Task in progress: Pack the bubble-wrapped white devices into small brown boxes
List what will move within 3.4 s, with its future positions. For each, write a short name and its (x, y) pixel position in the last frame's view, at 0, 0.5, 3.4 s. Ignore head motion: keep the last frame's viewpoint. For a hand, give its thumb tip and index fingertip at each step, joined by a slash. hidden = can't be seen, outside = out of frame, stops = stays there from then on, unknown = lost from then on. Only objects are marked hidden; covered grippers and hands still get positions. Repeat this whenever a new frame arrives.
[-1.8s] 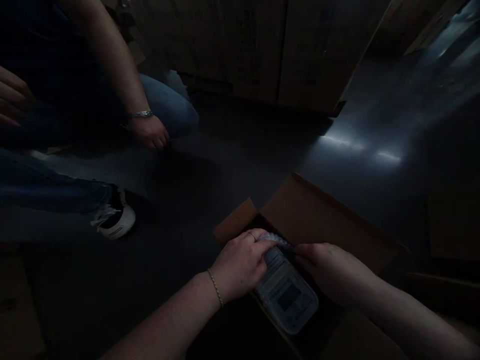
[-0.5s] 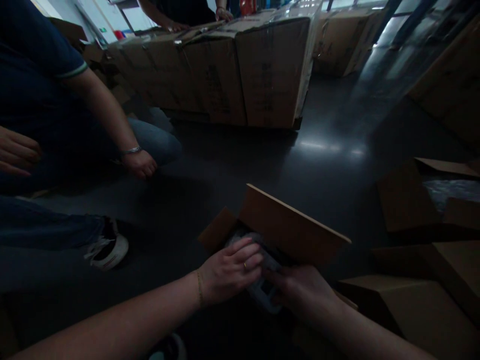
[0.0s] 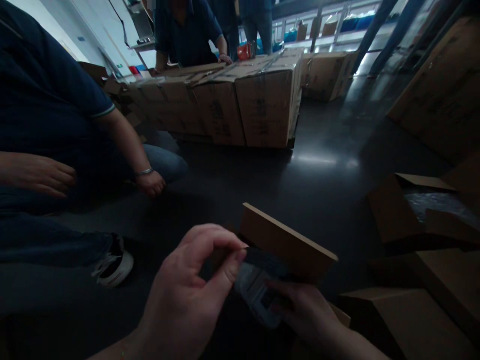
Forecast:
small brown cardboard box: (281, 285) (270, 276) hidden
printed label strip: (239, 250) (268, 281) hidden
small dark blade tool: (286, 269) (302, 279) hidden
left hand: (237, 259)/(238, 249) (250, 299)/(244, 266) (312, 337)/(315, 272)
right hand: (279, 302)/(268, 284) (284, 273)/(290, 286) unknown

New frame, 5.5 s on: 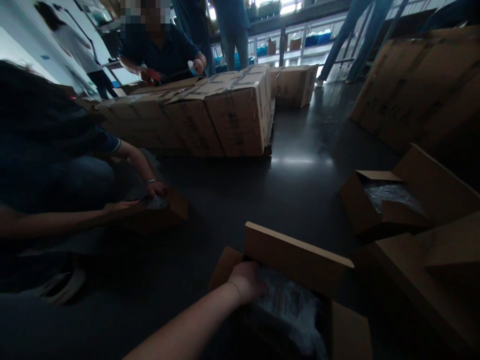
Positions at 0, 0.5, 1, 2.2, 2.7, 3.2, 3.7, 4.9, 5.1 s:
small brown cardboard box: (289, 300) (303, 304) (299, 297) (284, 275) stops
bubble-wrapped white device: (287, 310) (290, 321) (285, 305) (278, 290) (275, 282) (271, 287) (278, 292) (273, 297) (275, 297)
left hand: (264, 288)/(263, 275) (270, 290)/(282, 276) (272, 322)/(276, 325) (265, 294)/(268, 273) (256, 250)/(263, 241) (246, 256)/(256, 250) (266, 257)/(267, 250) (257, 263)/(273, 258) (265, 265)/(276, 264)

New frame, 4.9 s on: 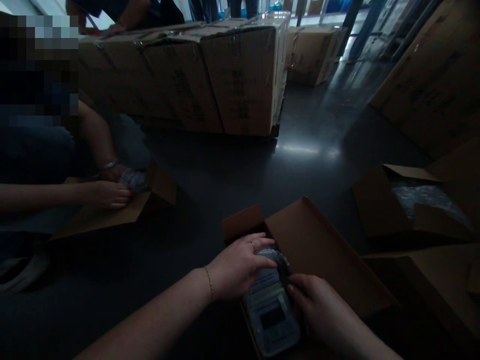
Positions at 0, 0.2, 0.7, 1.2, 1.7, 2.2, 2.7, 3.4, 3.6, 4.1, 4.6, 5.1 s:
bubble-wrapped white device: (270, 302) (271, 302) (266, 295) (265, 291) (263, 287) stops
printed label strip: hidden hidden (270, 281) (311, 334) (279, 325) (255, 304) (250, 280) (245, 277) stops
small dark blade tool: (284, 277) (286, 268) (296, 281) (311, 300) (338, 333) (277, 279) (278, 269) (271, 269) (272, 271) (267, 264) (269, 269) (270, 270)
left hand: (258, 272)/(280, 267) (268, 276)/(283, 276) (260, 299)/(262, 301) outside (249, 339)/(246, 311) (244, 308)/(248, 297) (228, 286)/(232, 284) (226, 289)/(232, 287) (232, 282)/(237, 276) (225, 277)/(235, 277) (225, 281)/(233, 270) (229, 284)/(233, 269)
right hand: (288, 286)/(284, 300) (290, 287)/(284, 295) (293, 317)/(269, 295) unknown

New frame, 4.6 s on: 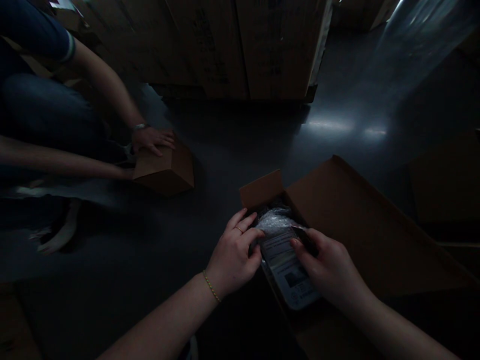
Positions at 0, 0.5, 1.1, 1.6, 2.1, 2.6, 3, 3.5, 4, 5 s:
bubble-wrapped white device: (287, 258) (287, 258) (287, 258) (287, 258) (287, 258) (287, 258) (287, 258) (287, 258) (291, 257) (297, 254)
small dark blade tool: (305, 240) (306, 241) (304, 240) (309, 240) (306, 240) (305, 240) (303, 241) (302, 242) (302, 241) (300, 225)
left hand: (255, 246)/(265, 237) (259, 250)/(264, 237) (261, 248)/(265, 237) (256, 252)/(264, 234) (256, 252)/(264, 234) (258, 251)/(263, 233) (258, 251)/(263, 234) (259, 248)/(264, 233) (266, 246)/(281, 243) (287, 220)/(285, 214)
right hand: (294, 241)/(289, 234) (293, 240)/(288, 234) (292, 240)/(287, 236) (297, 243)/(295, 244) (292, 239)/(289, 235) (291, 240)/(288, 235) (291, 240)/(289, 237) (291, 241)/(289, 237) (294, 241)/(290, 238) (297, 231)/(302, 243)

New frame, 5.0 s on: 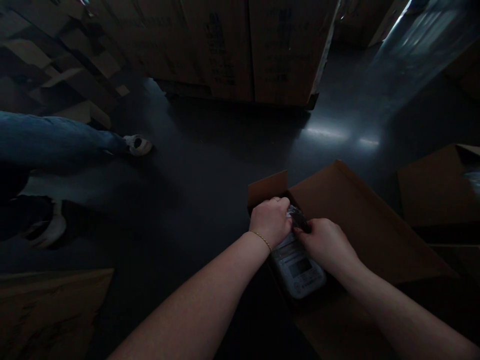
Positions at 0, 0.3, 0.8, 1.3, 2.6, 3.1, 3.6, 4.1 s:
left hand: (288, 217)/(286, 212) (284, 214)/(281, 213) (288, 226)/(282, 214) (284, 239)/(284, 214) (282, 236)/(286, 218) (280, 235)/(287, 217) (291, 250)/(308, 238) (278, 248)/(291, 242)
right hand: (297, 228)/(302, 239) (294, 229)/(301, 239) (293, 228)/(300, 238) (301, 236)/(308, 237) (301, 240)/(304, 235) (310, 236)/(307, 242) (330, 303)/(313, 260) (325, 295)/(305, 266)

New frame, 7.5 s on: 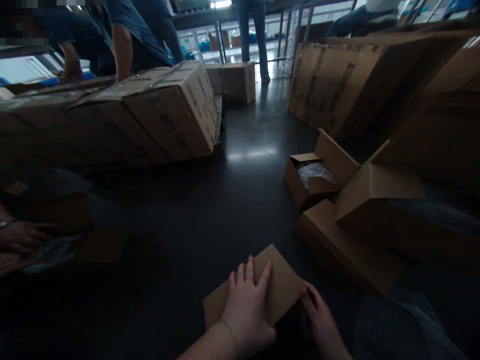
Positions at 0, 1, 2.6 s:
small brown cardboard box: (255, 295) (248, 289) (263, 283)
bubble-wrapped white device: hidden (250, 298) (249, 288)
left hand: (267, 331)/(265, 263) (206, 357)/(216, 352) (257, 333)/(255, 323)

